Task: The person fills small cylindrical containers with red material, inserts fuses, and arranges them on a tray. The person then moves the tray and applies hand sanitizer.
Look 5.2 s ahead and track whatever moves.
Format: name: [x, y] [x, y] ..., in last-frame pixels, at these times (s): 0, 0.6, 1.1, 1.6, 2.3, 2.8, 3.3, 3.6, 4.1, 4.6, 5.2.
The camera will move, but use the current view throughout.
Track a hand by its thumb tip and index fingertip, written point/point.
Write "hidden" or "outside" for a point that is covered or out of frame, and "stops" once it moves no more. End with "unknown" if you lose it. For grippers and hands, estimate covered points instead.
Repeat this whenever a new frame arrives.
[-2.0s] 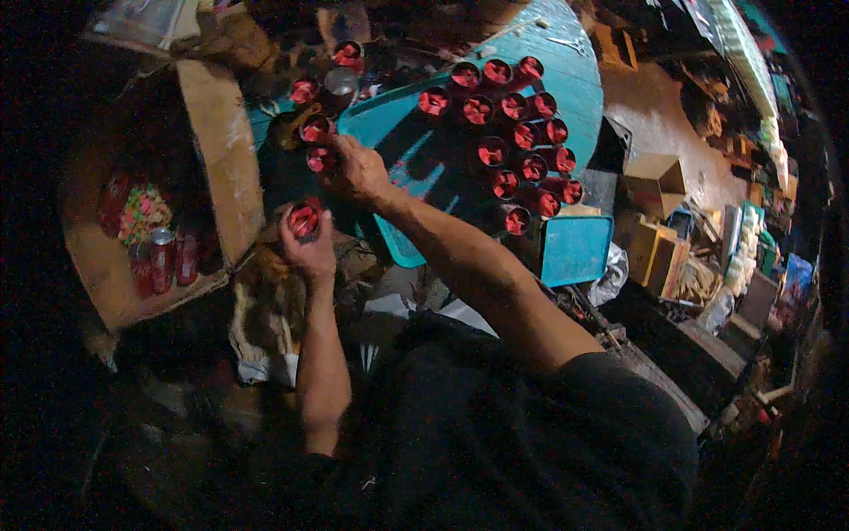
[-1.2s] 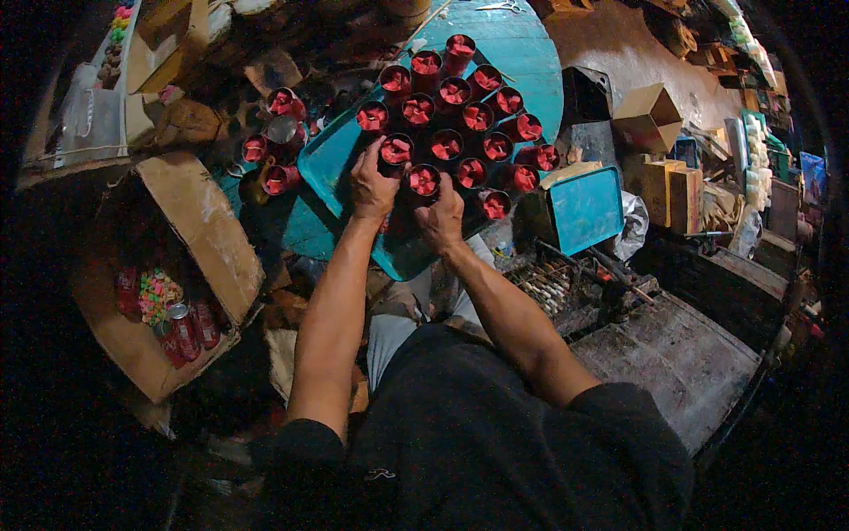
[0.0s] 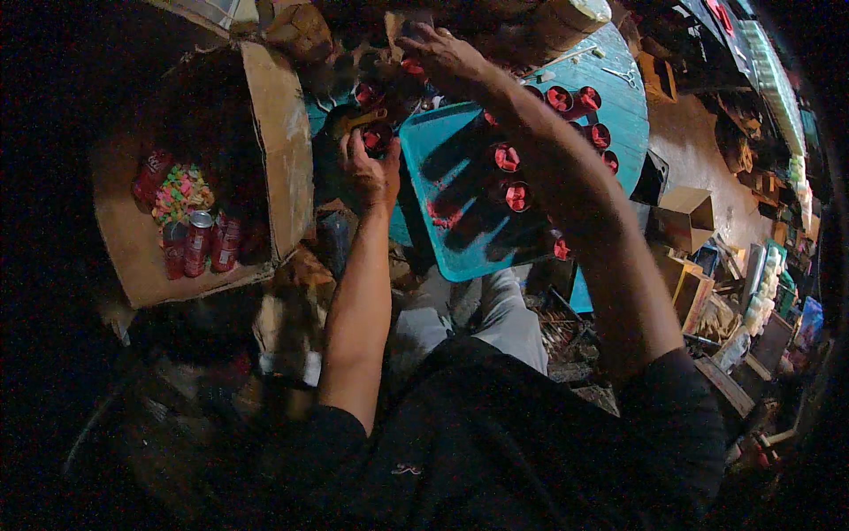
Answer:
red can with red filling: [373, 139] [498, 239] [508, 228] stops
red can with red filling: [365, 94] [365, 94] [365, 94] [365, 94] [359, 100] [406, 128] [445, 130] stops
red can with red filling: [414, 62] [474, 164] [516, 252] [509, 256] [513, 258] stops
left hand: [393, 142]/[355, 130] [493, 246]/[491, 217] [472, 241]/[473, 216] [477, 244]/[487, 215] [372, 108]/[353, 82] [409, 140]/[404, 110] [447, 147]/[428, 107] [448, 155]/[432, 117] [453, 146]/[434, 112] [448, 124]/[443, 120] [413, 224]/[409, 211]
right hand: [421, 62]/[397, 44] [536, 176]/[539, 149] [506, 272]/[525, 244] [498, 267]/[523, 237] [468, 247]/[464, 206] [484, 306]/[492, 281] [502, 316]/[513, 294] [505, 313]/[514, 292] [518, 311]/[528, 290] [524, 310]/[535, 290] [497, 296]/[498, 275]

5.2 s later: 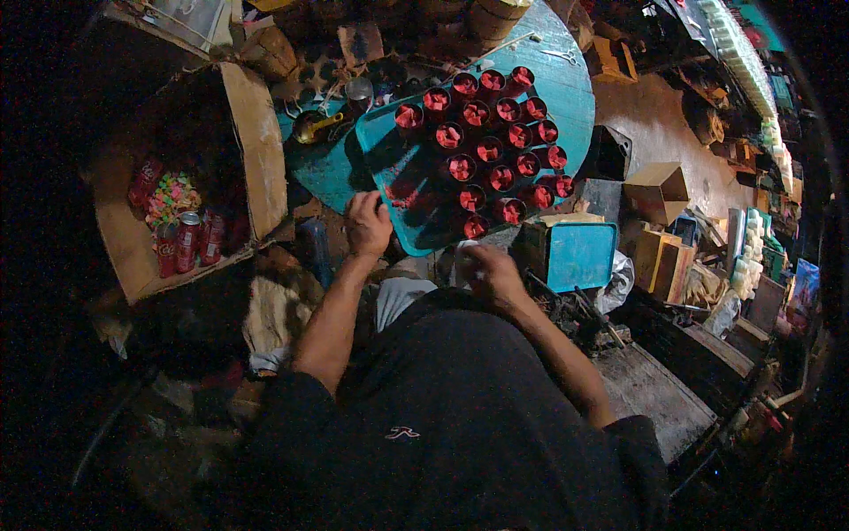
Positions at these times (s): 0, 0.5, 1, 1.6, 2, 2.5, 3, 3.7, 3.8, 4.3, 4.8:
left hand: [382, 206]/[378, 194] [369, 274]/[361, 267] [359, 311]/[352, 307] [342, 312]/[334, 310] [352, 285]/[347, 282] [390, 337]/[382, 336] [437, 317]/[425, 318] [634, 134]/[612, 109] [639, 121]/[618, 96] [631, 50]/[613, 31] outside
right hand: [461, 266]/[461, 246] [400, 206]/[389, 191] [411, 169]/[409, 174] [405, 135]/[408, 128] [449, 234]/[448, 218] [591, 228]/[595, 217] [596, 238]/[598, 236] [651, 177]/[654, 181] [656, 165]/[658, 168] [657, 115]/[655, 115] outside

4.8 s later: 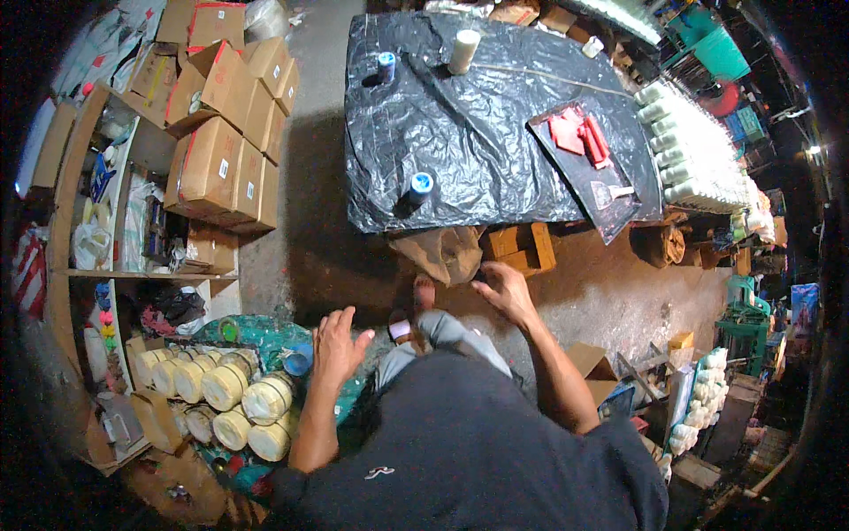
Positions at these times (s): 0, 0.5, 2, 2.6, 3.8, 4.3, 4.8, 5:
blue candle: [421, 187] [424, 185] [334, 446] [327, 440] [327, 440] [327, 440] hidden hidden
blue candle: [386, 66] [386, 66] [353, 444] [342, 435] [342, 435] [342, 435] hidden hidden
left hand: [369, 334]/[350, 308] [354, 192]/[341, 168] [350, 428]/[360, 449] [346, 425]/[372, 431] [303, 97]/[355, 65] [246, 20]/outside [374, 131]/[453, 77] [349, 54]/[402, 30]
right hand: [475, 283]/[484, 264] [416, 195]/[425, 174] [330, 441]/[340, 455] [354, 449]/[364, 466] [363, 31]/[363, 13] [234, 33]/outside [508, 90]/[490, 57] [388, 19]/[420, 16]

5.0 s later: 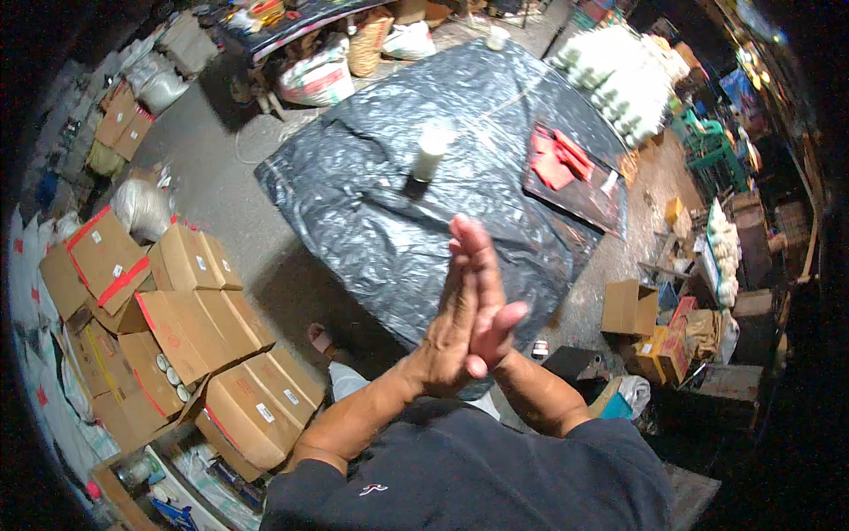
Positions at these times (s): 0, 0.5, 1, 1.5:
left hand: [488, 375]/[468, 263] [179, 234]/[184, 211] [165, 185]/[165, 161] [138, 147]/[140, 138]
right hand: [525, 324]/[470, 224] [269, 294]/[285, 276] [221, 172]/[234, 166] [204, 52]/[213, 48]

